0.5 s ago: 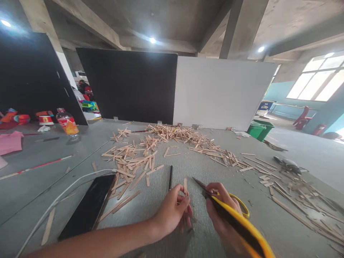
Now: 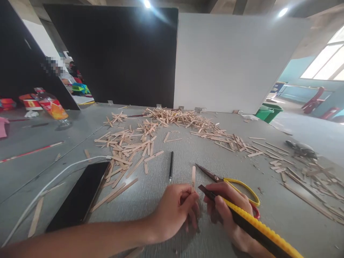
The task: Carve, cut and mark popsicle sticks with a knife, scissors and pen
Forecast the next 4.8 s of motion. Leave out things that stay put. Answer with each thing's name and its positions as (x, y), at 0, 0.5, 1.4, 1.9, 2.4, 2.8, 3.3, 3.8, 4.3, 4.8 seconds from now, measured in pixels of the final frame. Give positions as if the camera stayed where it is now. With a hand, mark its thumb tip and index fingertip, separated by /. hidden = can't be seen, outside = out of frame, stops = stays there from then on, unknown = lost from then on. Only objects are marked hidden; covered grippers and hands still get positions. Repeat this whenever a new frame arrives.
wooden popsicle stick: (193, 181) (196, 183) (193, 187) (192, 187) (193, 187) (193, 186) (194, 186) (195, 188) (197, 185) (197, 178)
yellow and black utility knife: (253, 226) (235, 215) (235, 222) (234, 206) (235, 204) (235, 223) (232, 230) (238, 216) (250, 220) (242, 229)
left hand: (203, 192)/(201, 209) (201, 193)/(197, 214) (192, 195)/(190, 210) (192, 194)/(192, 213) (194, 195)/(194, 215) (193, 193)/(186, 211) (194, 193)/(187, 211) (195, 193)/(190, 211) (194, 190)/(193, 209) (201, 187)/(197, 205)
right hand: (213, 194)/(207, 193) (208, 194)/(205, 191) (201, 194)/(197, 195) (199, 186)/(198, 190) (199, 185)/(199, 189) (199, 191)/(195, 191) (198, 192)/(195, 194) (197, 187)/(199, 189) (201, 185)/(201, 186) (203, 191)/(201, 190)

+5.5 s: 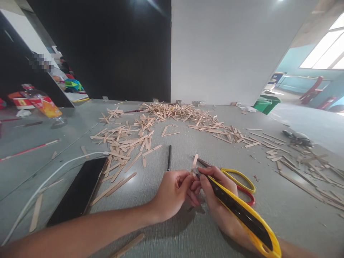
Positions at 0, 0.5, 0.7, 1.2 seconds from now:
wooden popsicle stick: (193, 166) (195, 166) (184, 160) (189, 154)
yellow and black utility knife: (240, 212) (245, 195) (242, 216) (216, 245)
left hand: (200, 175)/(196, 192) (198, 173)/(197, 189) (193, 167)/(190, 181) (182, 149)/(169, 157)
right hand: (198, 176)/(199, 179) (205, 169)/(201, 173) (205, 180)/(199, 180) (240, 189)/(226, 183)

